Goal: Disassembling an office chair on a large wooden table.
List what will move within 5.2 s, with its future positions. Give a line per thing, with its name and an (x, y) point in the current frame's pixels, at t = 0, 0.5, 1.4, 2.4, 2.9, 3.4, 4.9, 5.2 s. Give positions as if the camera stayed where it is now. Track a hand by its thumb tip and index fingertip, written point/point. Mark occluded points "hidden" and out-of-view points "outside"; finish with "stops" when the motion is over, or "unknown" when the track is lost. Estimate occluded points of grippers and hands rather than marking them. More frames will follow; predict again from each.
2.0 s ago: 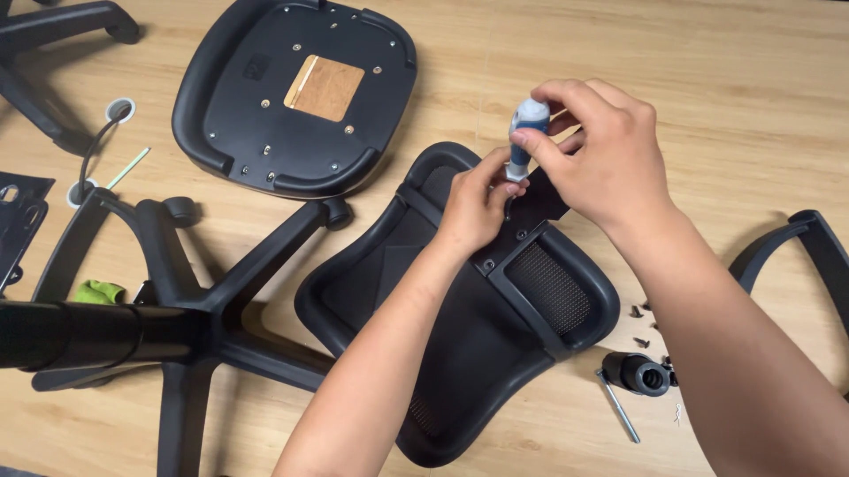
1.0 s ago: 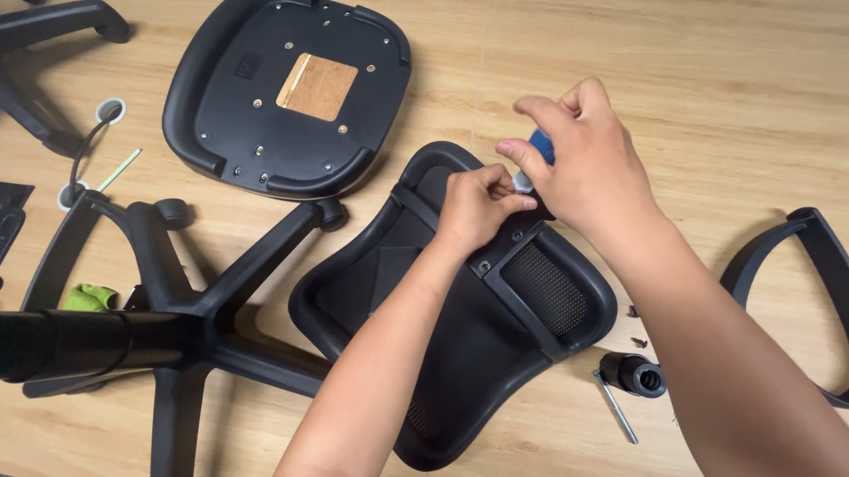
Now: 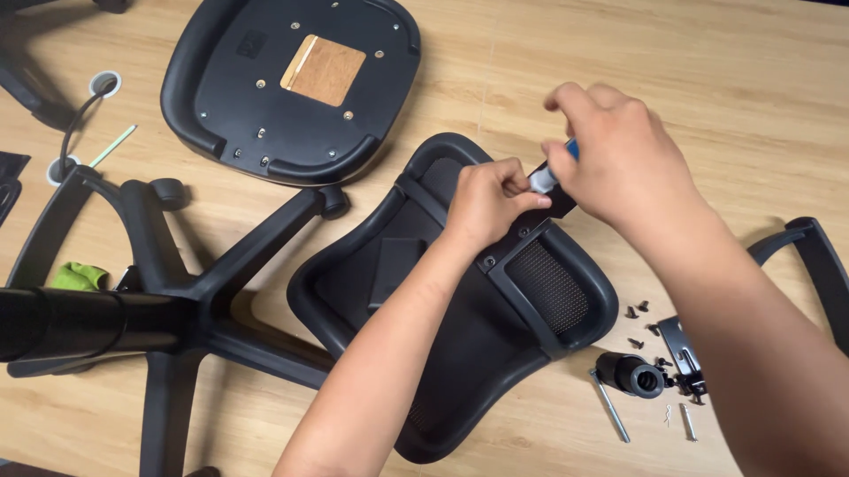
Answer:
blue and white screwdriver: (547, 176) (443, 161) (444, 195) (382, 248) (384, 263) (392, 240) (466, 199) (471, 208)
black mesh chair backrest: (455, 305) (455, 305) (455, 305) (455, 305) (455, 305) (455, 305) (475, 279) (458, 284)
long black L-shaped metal bracket: (554, 203) (563, 174) (567, 176) (564, 184) (564, 184) (564, 184) (592, 170) (624, 152)
black rectangular plastic cover: (395, 269) (395, 269) (395, 269) (395, 269) (395, 269) (459, 307) (694, 217) (694, 217)
left hand: (547, 201)/(517, 193) (471, 176)/(466, 177) (465, 208)/(461, 208) (414, 267)/(382, 271) (405, 282)/(384, 279) (410, 242)/(410, 251) (490, 205)/(481, 218) (495, 214)/(487, 225)
right hand: (550, 152)/(562, 109) (497, 205)/(529, 200) (505, 222)/(501, 210) (636, 318)/(645, 313) (479, 328)/(485, 329) (470, 332)/(475, 306) (627, 161)/(620, 174) (668, 132)/(651, 138)

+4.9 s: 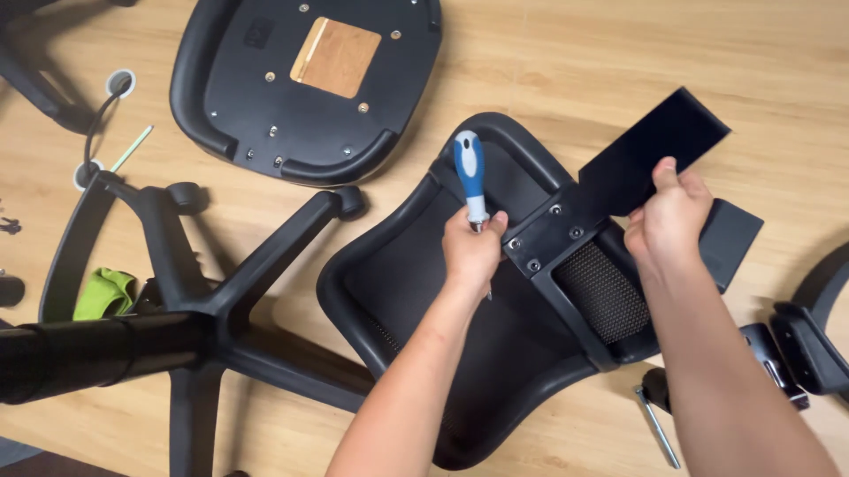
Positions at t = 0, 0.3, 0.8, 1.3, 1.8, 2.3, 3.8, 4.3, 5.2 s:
blue and white screwdriver: (476, 208) (483, 216) (524, 159) (681, 100) (650, 122) (591, 173) (574, 186) (569, 190) (545, 331)
black mesh chair backrest: (488, 302) (469, 305) (502, 264) (592, 213) (555, 132) (551, 103) (535, 112) stops
long black L-shaped metal bracket: (626, 172) (670, 160) (723, 189) (835, 192) (794, 184) (734, 149) (696, 173) stops
black loop armrest: (820, 325) (820, 325) (820, 325) (820, 325) (820, 325) (820, 325) outside outside outside
small black slotted metal plate: (772, 363) (772, 363) (772, 363) (772, 363) (772, 363) (772, 363) (772, 363) (772, 363) (795, 337)
left hand: (504, 214)/(494, 229) (511, 222)/(501, 234) (547, 169)/(539, 178) (675, 116)/(660, 101) (625, 127)/(656, 104) (562, 163)/(612, 153) (585, 191)/(571, 191) (568, 195)/(570, 201) (555, 332)/(546, 333)
right hand: (669, 156)/(660, 171) (725, 125)/(702, 132) (771, 147)/(745, 149) outside (838, 156)/(814, 144) (765, 128)/(745, 120) (800, 269)/(820, 282) (830, 227)/outside (809, 347)/(833, 331)

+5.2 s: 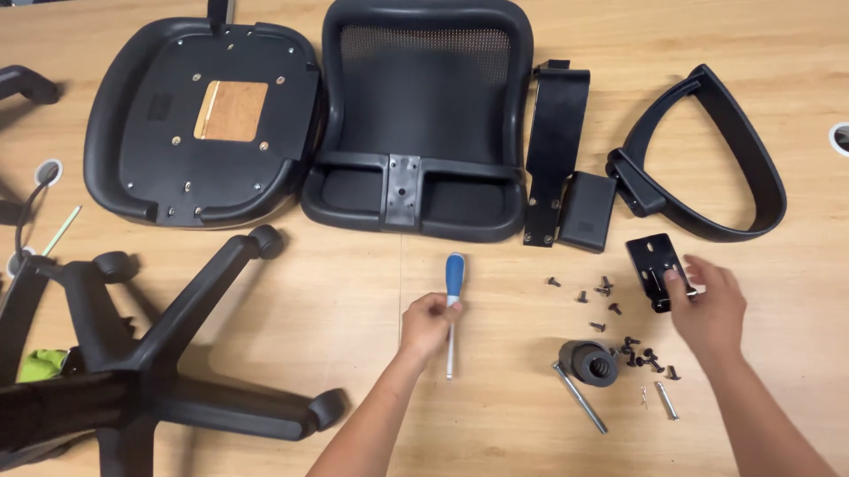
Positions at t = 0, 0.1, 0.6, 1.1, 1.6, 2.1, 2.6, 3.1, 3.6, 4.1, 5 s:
blue and white screwdriver: (454, 307) (458, 311) (431, 349) (417, 376) (410, 382) stops
five-leg chair base with seat plate: (139, 387) (139, 387) (139, 387) (139, 387) (139, 387) (139, 387) (139, 387) (139, 387) (180, 382) (200, 376) (191, 380)
black cylindrical tension knob: (589, 363) (589, 363) (567, 321) (494, 295) (439, 266) (439, 266) (439, 269) (391, 279) stops
short silver metal pin: (666, 400) (666, 400) (666, 400) (666, 400) (670, 392) (674, 383) (478, 296) (422, 281) stops
left hand: (459, 305)/(455, 309) (464, 310)/(459, 313) (440, 353)/(424, 346) (429, 380)/(413, 374) (377, 282)/(374, 276) (413, 306)/(392, 279) (438, 292)/(435, 247) (301, 305)/(255, 274) (252, 313)/(216, 295) (298, 308)/(271, 275) (361, 349)/(353, 315)
right hand: (667, 275)/(685, 258) (643, 298)/(643, 282) (560, 337)/(576, 298) (482, 312)/(492, 271) (554, 289)/(571, 262) (673, 395)/(684, 396) (476, 305)/(486, 306) (649, 387)/(665, 394) (624, 365)/(637, 361) (617, 367)/(622, 364) (575, 335)/(578, 334)

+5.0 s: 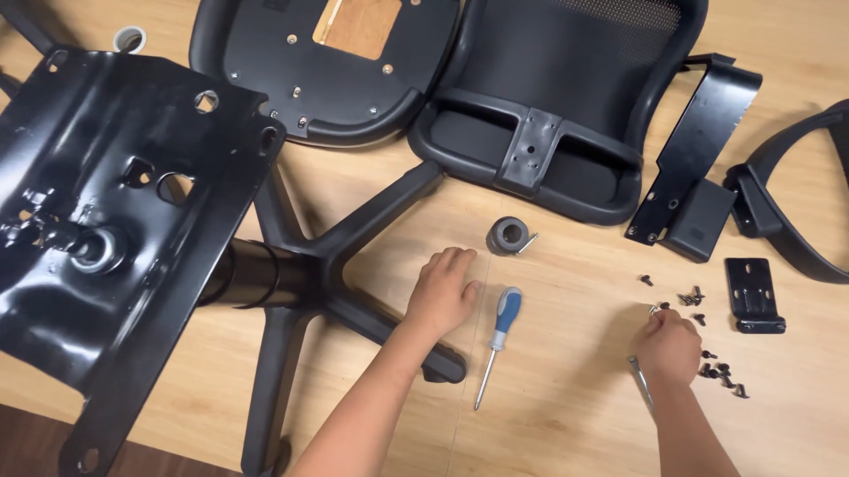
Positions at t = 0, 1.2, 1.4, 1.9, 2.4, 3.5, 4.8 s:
black loop armrest: (202, 212) (202, 212) (202, 212) (202, 212) (202, 212) (101, 200) (390, 2)
five-leg chair base with seat plate: (312, 278) (308, 259) (310, 255) (307, 260) (299, 269) (335, 259) (358, 273)
left hand: (474, 285)/(472, 252) (361, 228)/(347, 195) (354, 225)/(347, 192) (375, 280)/(367, 258) (268, 290)/(263, 281) (198, 225)/(200, 214) (360, 57)/(356, 46)
right hand: (654, 319)/(654, 320) (614, 296)/(625, 273) (591, 297)/(600, 273) (531, 312)/(538, 295) (432, 354)/(443, 318) (352, 251)/(354, 232) (424, 212)/(406, 190)

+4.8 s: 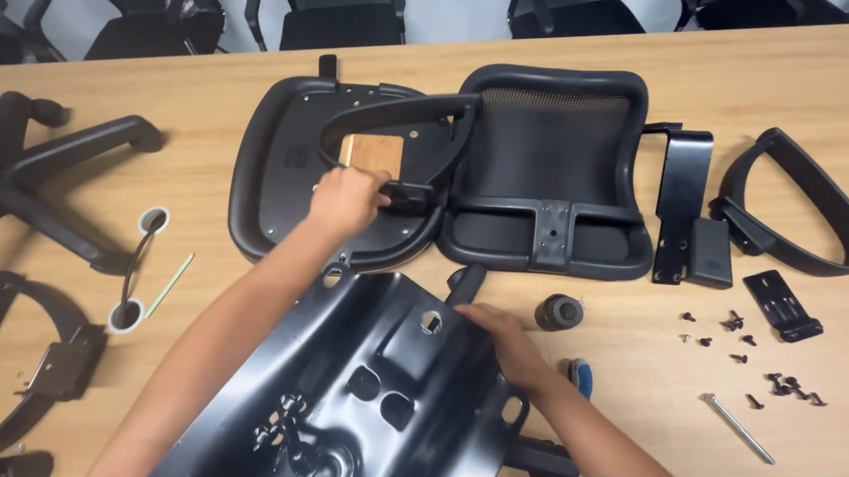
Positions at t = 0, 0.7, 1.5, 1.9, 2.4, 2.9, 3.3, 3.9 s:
five-leg chair base with seat plate: (431, 411) (394, 402) (399, 408) (410, 400) (382, 407) (373, 416) (341, 384) (348, 383)
left hand: (385, 199)/(380, 191) (329, 227)/(332, 212) (379, 327)/(372, 238) (393, 309)/(354, 294) (365, 285)/(325, 292) (357, 253)/(309, 271) (466, 337)/(474, 319) (497, 423)/(481, 389)
right hand: (475, 329)/(452, 311) (463, 415)/(460, 388) (527, 428)/(528, 412) (518, 434)/(515, 405) (504, 431)/(502, 404) (509, 444)/(506, 415) (508, 435)/(505, 401) (519, 429)/(513, 393)

